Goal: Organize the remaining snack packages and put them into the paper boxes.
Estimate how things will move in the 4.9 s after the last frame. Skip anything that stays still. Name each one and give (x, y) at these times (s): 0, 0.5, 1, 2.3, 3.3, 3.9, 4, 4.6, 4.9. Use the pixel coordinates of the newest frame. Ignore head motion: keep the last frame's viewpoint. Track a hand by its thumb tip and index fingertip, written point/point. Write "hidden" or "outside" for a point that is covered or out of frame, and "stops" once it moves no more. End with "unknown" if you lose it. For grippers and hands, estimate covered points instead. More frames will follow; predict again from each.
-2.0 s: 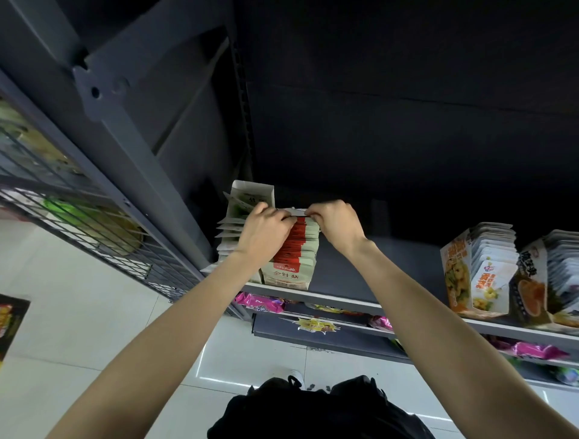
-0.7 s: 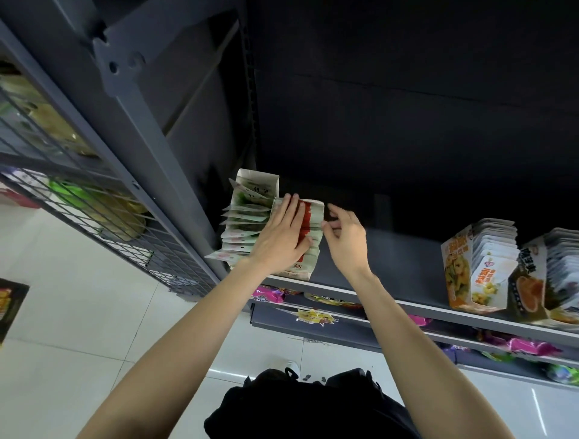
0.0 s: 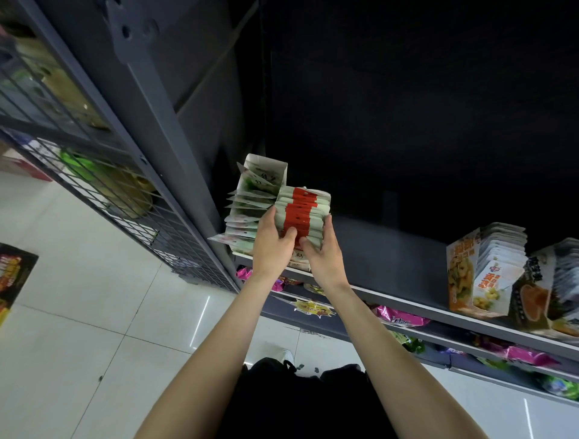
paper box of red-striped snack packets: (300, 223) (300, 223) (301, 225) (299, 223) (302, 222) (304, 221) (303, 223) (311, 221) (316, 222)
left hand: (294, 224)/(285, 204) (285, 219)/(276, 198) (289, 205)/(279, 187) (292, 241)/(289, 209) (303, 221)/(280, 197) (301, 217)/(285, 195) (302, 216)/(286, 193) (327, 222)/(294, 194) (326, 222)/(301, 194)
right hand: (300, 239)/(315, 212) (304, 237)/(316, 209) (321, 210)/(332, 195) (300, 214)/(307, 192) (327, 223)/(325, 220) (322, 213)/(327, 207) (323, 212)/(328, 204) (337, 196)/(329, 194) (343, 198)/(337, 195)

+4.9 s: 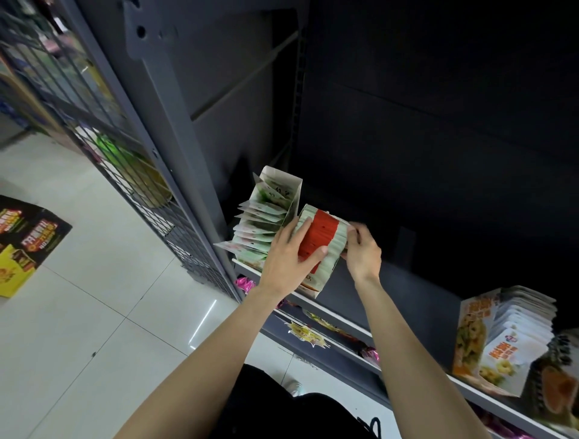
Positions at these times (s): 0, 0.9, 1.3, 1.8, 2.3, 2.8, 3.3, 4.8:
paper box of red-striped snack packets: (318, 244) (384, 276) (444, 311) stops
paper box of green panda snack packets: (265, 216) (265, 216) (265, 216) (265, 216) (268, 218) (321, 240) (329, 250) (332, 251)
left hand: (326, 246)/(308, 214) (383, 282)/(367, 245) (449, 323)/(429, 275) (248, 268)/(239, 248) (235, 261)/(244, 248) (316, 272)/(308, 259) (315, 242)/(317, 237) (319, 276)/(336, 249)
right hand: (351, 225)/(346, 222) (402, 276)/(405, 267) (470, 307)/(475, 305) (325, 261)/(323, 251) (288, 206)/(299, 194) (350, 228)/(344, 213) (342, 257)/(351, 218) (366, 236)/(363, 217)

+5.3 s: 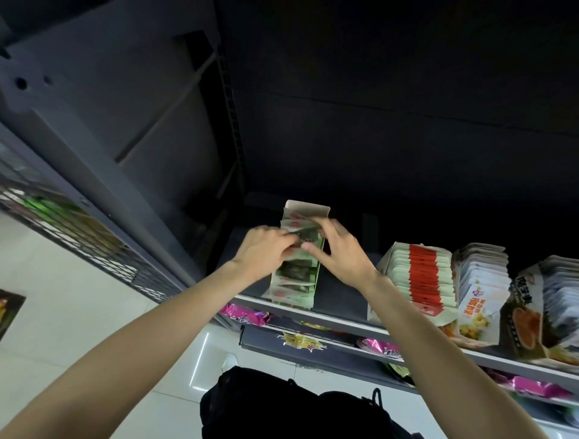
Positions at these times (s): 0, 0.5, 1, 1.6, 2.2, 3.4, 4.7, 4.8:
left hand: (293, 250)/(293, 246) (293, 285)/(301, 262) (291, 280)/(304, 270) (286, 234)/(301, 223) (297, 246)/(281, 210) (285, 229)/(299, 212) (283, 228)/(286, 210) (283, 228)/(285, 207)
right hand: (303, 243)/(310, 218) (316, 228)/(320, 212) (315, 226)/(318, 212) (322, 223)/(322, 216) (325, 239)/(324, 223) (329, 223)/(318, 209) (318, 250)/(312, 236) (317, 252)/(311, 241)

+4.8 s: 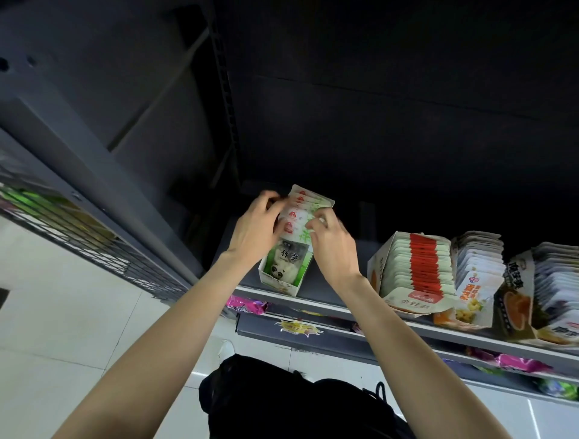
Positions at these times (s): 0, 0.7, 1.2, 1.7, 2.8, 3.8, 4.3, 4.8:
paper box of green panda snack packets: (294, 241) (296, 239) (305, 237) (342, 248) stops
left hand: (284, 219)/(285, 197) (287, 222)/(277, 190) (278, 248)/(284, 226) (333, 253)/(317, 220) (332, 225)/(329, 225) (326, 228)/(323, 227) (323, 219)/(325, 219) (332, 236)/(325, 212)
right hand: (319, 242)/(312, 231) (330, 213)/(328, 193) (316, 253)/(329, 223) (352, 265)/(375, 231) (370, 238)/(366, 233) (361, 237)/(366, 223) (352, 262)/(373, 222) (360, 283)/(374, 230)

